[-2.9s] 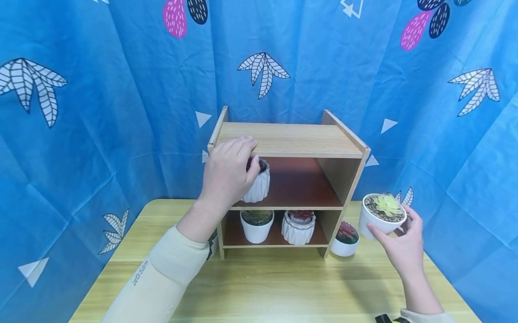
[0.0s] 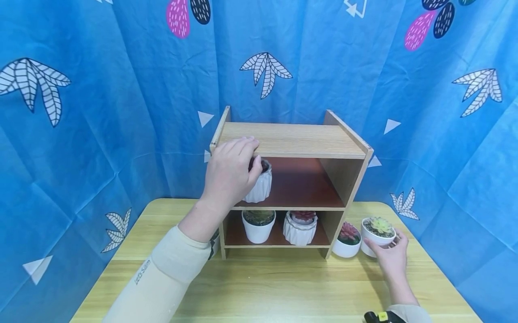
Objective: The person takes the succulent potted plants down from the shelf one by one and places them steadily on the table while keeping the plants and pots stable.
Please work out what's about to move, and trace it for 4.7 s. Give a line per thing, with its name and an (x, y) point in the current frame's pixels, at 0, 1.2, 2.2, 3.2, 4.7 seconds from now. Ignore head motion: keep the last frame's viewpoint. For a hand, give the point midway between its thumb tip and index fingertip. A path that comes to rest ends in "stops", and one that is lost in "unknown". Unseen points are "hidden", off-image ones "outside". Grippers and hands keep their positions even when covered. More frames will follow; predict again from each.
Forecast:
right hand: (381, 235) (378, 240) (379, 239) (388, 231) (370, 200)

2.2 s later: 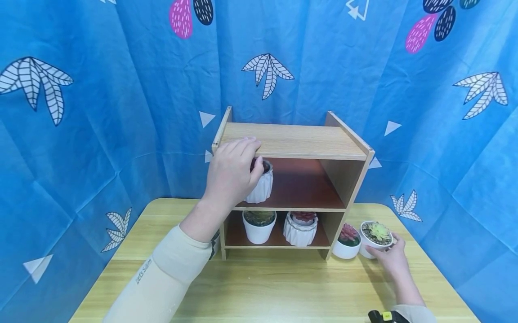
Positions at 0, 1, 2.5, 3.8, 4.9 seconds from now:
right hand: (380, 241) (389, 233) (371, 202) (348, 167) (327, 146)

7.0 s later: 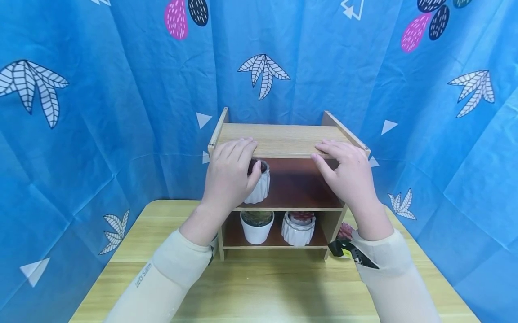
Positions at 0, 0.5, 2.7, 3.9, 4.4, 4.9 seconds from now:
left hand: (254, 151) (252, 153) (247, 172) (242, 166) (246, 169) (247, 171)

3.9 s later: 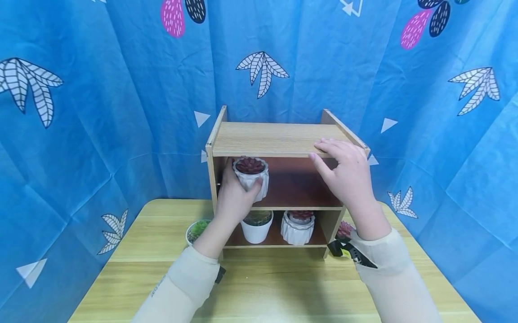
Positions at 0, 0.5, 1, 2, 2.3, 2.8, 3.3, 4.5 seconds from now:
dark red succulent in ribbed white pot: (251, 178) (251, 178) (253, 181) (253, 185) (253, 188) (250, 193) (246, 199) (222, 216)
left hand: (240, 166) (244, 169) (246, 171) (247, 176) (247, 178) (245, 183) (241, 190) (220, 209)

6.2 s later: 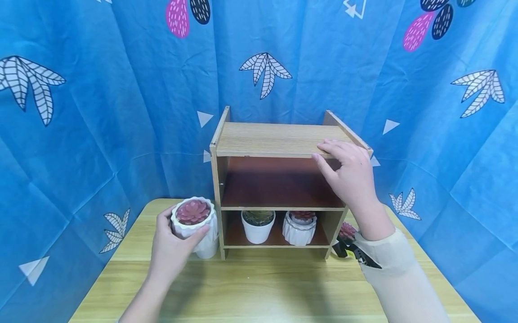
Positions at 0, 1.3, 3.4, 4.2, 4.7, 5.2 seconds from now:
dark red succulent in ribbed white pot: (194, 222) (169, 220) (170, 234) (173, 240) stops
left hand: (189, 216) (161, 216) (163, 229) (165, 234) (166, 234) (166, 240)

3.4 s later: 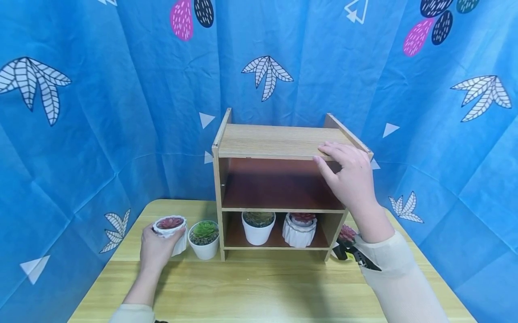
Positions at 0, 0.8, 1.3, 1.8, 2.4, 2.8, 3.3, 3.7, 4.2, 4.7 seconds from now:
dark red succulent in ribbed white pot: (171, 233) (175, 239) (175, 237) (175, 240) (175, 239) (175, 239) (176, 241) (184, 245) stops
left hand: (164, 228) (166, 233) (167, 234) (167, 239) (167, 239) (166, 238) (162, 238) (162, 233) (168, 222) (173, 207)

